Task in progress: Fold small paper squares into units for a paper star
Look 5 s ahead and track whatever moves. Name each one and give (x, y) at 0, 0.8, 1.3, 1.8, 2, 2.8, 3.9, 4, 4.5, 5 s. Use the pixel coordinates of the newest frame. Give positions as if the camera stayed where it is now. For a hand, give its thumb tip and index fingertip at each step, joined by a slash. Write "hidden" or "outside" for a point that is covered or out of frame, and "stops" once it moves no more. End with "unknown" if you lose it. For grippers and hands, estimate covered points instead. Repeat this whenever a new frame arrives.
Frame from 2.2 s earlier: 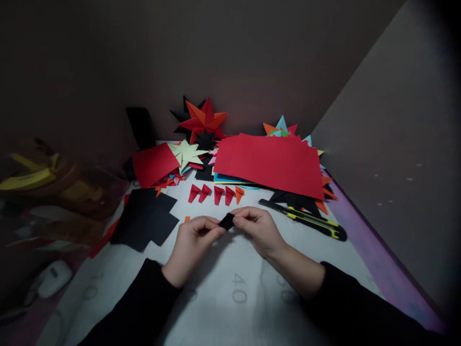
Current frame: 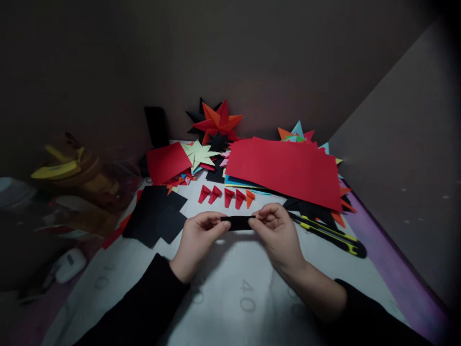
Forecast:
small black paper square: (238, 223) (238, 223) (236, 231) (232, 235) stops
left hand: (230, 223)/(226, 220) (230, 224)/(227, 224) (227, 230)/(223, 239) (218, 232)/(219, 238) (218, 232)/(218, 238) (219, 238)/(229, 244) (227, 242)/(233, 236) (227, 242)/(234, 235) (224, 242)/(234, 233) (225, 242)/(231, 230)
right hand: (250, 219)/(262, 215) (250, 219)/(260, 215) (245, 222)/(253, 216) (247, 230)/(241, 225) (247, 230)/(241, 226) (233, 254)/(221, 243) (240, 259)/(224, 247) (244, 255)/(228, 244) (261, 237)/(253, 236) (247, 248)/(235, 242)

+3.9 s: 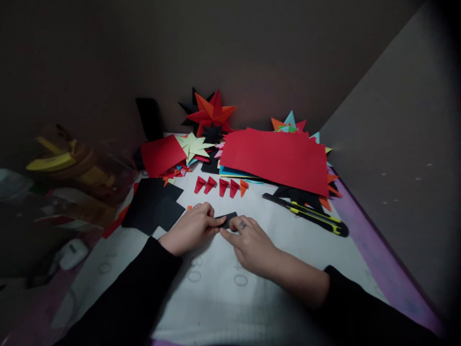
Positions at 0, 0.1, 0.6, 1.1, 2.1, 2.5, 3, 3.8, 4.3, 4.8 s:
left hand: (221, 228)/(227, 222) (221, 228)/(227, 221) (218, 228)/(227, 219) (220, 227)/(225, 217) (216, 230)/(221, 207) (212, 228)/(222, 215) (219, 229)/(227, 225) (227, 240)/(231, 228) stops
right hand: (234, 242)/(218, 232) (238, 238)/(222, 230) (253, 222)/(246, 221) (240, 232)/(229, 227) (233, 224)/(228, 204) (231, 222)/(224, 218) (241, 222)/(229, 224) (244, 213)/(237, 221) (238, 213)/(237, 217) (236, 211)/(236, 216)

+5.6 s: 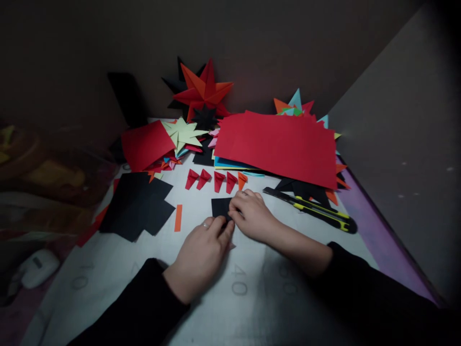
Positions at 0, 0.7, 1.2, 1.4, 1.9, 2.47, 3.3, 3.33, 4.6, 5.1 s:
left hand: (230, 243)/(234, 223) (229, 242)/(232, 224) (227, 244)/(232, 226) (219, 237)/(230, 232) (209, 225)/(221, 217) (224, 242)/(228, 229) (230, 244)/(233, 230) stops
right hand: (231, 211)/(232, 215) (232, 211)/(232, 213) (246, 208)/(237, 207) (237, 221)/(228, 216) (234, 225)/(226, 214) (236, 219)/(234, 223) (234, 214)/(236, 218) (234, 214)/(236, 218) (234, 213)/(235, 215) (242, 208)/(246, 204)

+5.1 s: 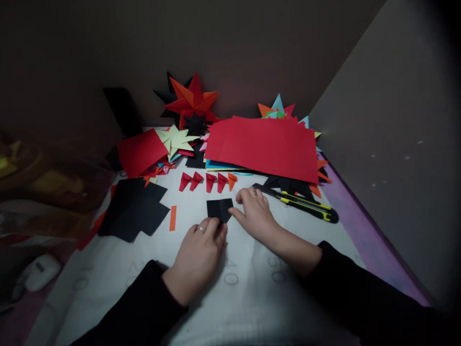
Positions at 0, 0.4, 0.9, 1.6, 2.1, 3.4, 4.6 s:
left hand: (220, 239)/(224, 228) (220, 241)/(226, 230) (214, 229)/(219, 229) (215, 216)/(212, 220) (213, 221)/(214, 223) (217, 217)/(214, 221) (202, 216)/(207, 212)
right hand: (232, 207)/(236, 203) (242, 228)/(223, 223) (241, 232)/(221, 231) (233, 235)/(218, 232) (238, 231)/(218, 227) (235, 233)/(218, 231) (244, 233)/(225, 233)

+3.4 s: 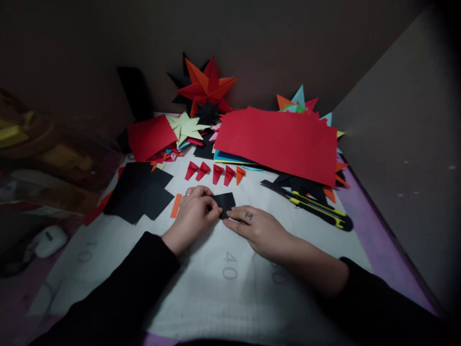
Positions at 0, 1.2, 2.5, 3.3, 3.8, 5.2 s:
small black paper square: (224, 204) (222, 207) (227, 88) (222, 93) (229, 102) (240, 98)
left hand: (221, 209)/(217, 212) (206, 206)/(212, 203) (210, 90)/(210, 93) (191, 69)/(194, 98) (224, 95)/(219, 113) (213, 95)/(221, 91)
right hand: (239, 227)/(221, 223) (248, 228)/(228, 225) (226, 87)/(223, 84) (259, 89)/(236, 48) (236, 90)/(235, 112) (234, 117)/(231, 61)

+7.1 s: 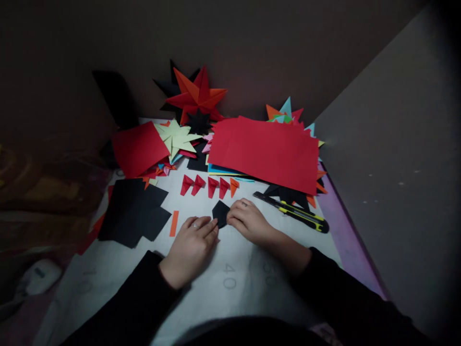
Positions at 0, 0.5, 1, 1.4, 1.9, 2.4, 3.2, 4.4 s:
left hand: (217, 236)/(221, 230) (220, 225)/(219, 228) (219, 222)/(216, 230) (219, 221)/(215, 229) (218, 221)/(214, 227) (215, 223)/(212, 227) (210, 244)/(217, 228) (220, 225)/(223, 225)
right hand: (227, 218)/(227, 222) (227, 215)/(228, 219) (227, 213)/(229, 217) (226, 212)/(229, 216) (225, 211)/(228, 213) (225, 211)/(228, 212) (238, 204)/(235, 201) (235, 226)/(223, 211)

